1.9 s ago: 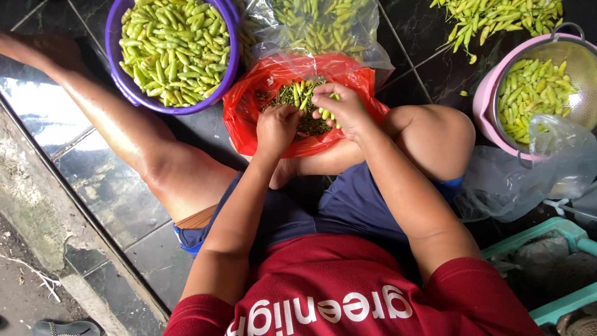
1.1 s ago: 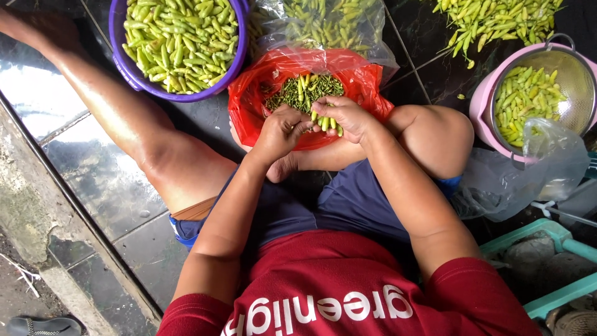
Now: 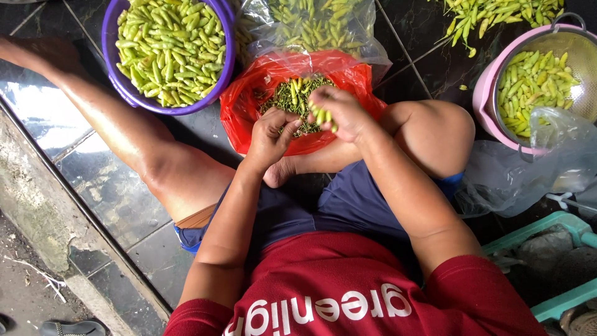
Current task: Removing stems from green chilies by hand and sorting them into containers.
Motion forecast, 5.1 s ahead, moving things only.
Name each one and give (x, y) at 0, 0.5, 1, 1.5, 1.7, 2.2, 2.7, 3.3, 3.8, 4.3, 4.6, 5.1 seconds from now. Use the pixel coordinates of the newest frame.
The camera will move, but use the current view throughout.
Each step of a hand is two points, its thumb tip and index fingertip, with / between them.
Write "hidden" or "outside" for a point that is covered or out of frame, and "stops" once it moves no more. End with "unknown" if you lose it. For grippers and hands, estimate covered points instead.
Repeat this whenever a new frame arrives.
handful of green chilies: (322, 117) (335, 100) (323, 113) (316, 110) (319, 115) (328, 111) (323, 110) (319, 111) (317, 110) (339, 100) (333, 104) (325, 109)
left hand: (301, 122)/(300, 123) (305, 111)/(296, 111) (298, 110)/(295, 112) (299, 113)/(299, 115) (300, 113)/(299, 113) (293, 121)/(293, 120) (294, 105)/(288, 108) (301, 120)/(299, 118) (298, 117)/(299, 124) (297, 123)/(297, 118) (308, 93)/(292, 97) (300, 103)/(295, 106)
right hand: (311, 93)/(313, 95) (334, 70)/(326, 78) (306, 94)/(312, 95) (302, 101)/(305, 99) (304, 100)/(305, 97) (318, 92)/(318, 91) (307, 93)/(313, 93) (303, 108)/(304, 100) (304, 102)/(301, 95) (335, 80)/(328, 78) (328, 78)/(330, 81) (310, 93)/(310, 89)

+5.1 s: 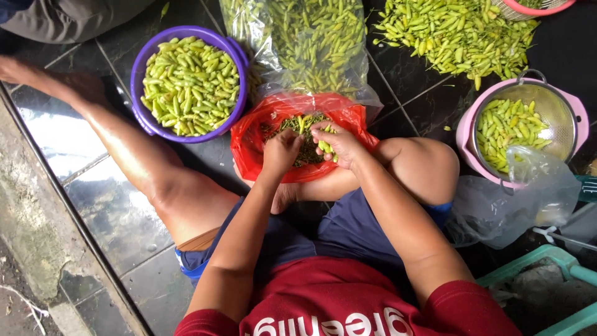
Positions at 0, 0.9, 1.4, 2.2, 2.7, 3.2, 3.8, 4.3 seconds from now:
handful of green chilies: (326, 145) (327, 156) (344, 135) (331, 141) (322, 145) (318, 149) (217, 74) hidden
left hand: (303, 139)/(299, 142) (314, 156)/(308, 162) (310, 160)/(305, 163) (309, 132)/(307, 131) (306, 151)/(303, 148) (303, 149)/(304, 150) (297, 151)/(295, 154) (300, 164)/(297, 163)
right hand: (313, 131)/(313, 127) (313, 138)/(316, 145) (342, 109)/(341, 119) (320, 130)/(323, 126) (307, 139)/(310, 137) (307, 133)/(309, 136) (199, 65)/(210, 63) (180, 83)/(175, 59)

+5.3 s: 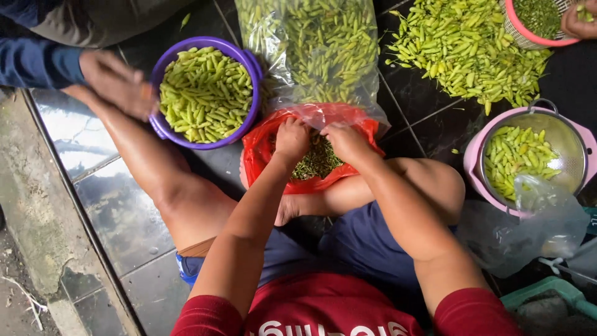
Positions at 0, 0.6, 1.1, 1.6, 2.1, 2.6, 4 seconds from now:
small bunch of green chilies: hidden (313, 143) (331, 141) (350, 128) (329, 143) (327, 155) (351, 144)
left hand: (306, 132)/(307, 130) (300, 137)/(299, 143) (309, 144)/(310, 149) (320, 133)/(312, 138) (317, 141)/(315, 143) (312, 145)/(314, 154) (316, 149)/(310, 146)
right hand: (326, 136)/(323, 135) (311, 154)/(309, 135) (326, 143)/(325, 138) (355, 127)/(354, 119) (322, 149)/(324, 137) (324, 150)/(322, 146) (344, 140)/(343, 135)

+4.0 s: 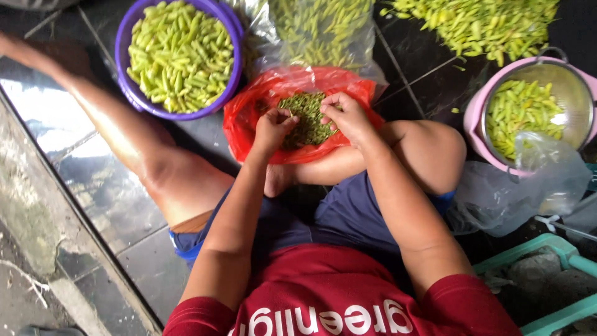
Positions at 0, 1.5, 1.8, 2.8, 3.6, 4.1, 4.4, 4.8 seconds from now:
purple plastic bowl of chilies: (179, 55) (179, 55) (172, 60) (415, 39) outside outside outside outside
left hand: (295, 119)/(290, 116) (201, 108)/(168, 113) (200, 108)/(202, 108) (305, 149)/(296, 106) (174, 173)/(163, 164) stops
right hand: (324, 108)/(322, 103) (199, 41)/(215, 22) (242, 70)/(257, 57) (470, 85)/(462, 82) outside outside outside outside

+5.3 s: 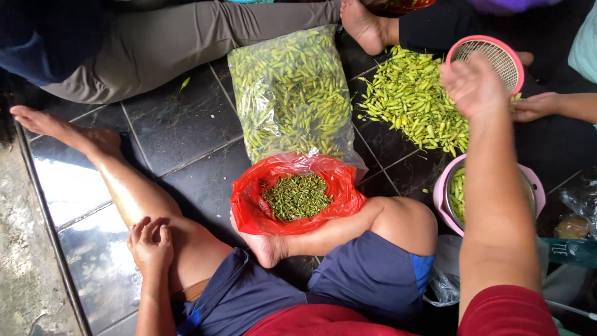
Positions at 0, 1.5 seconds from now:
left hand: (165, 229)/(164, 223) (168, 214)/(159, 207)
right hand: (476, 55)/(469, 54) (353, 147)/(350, 142)

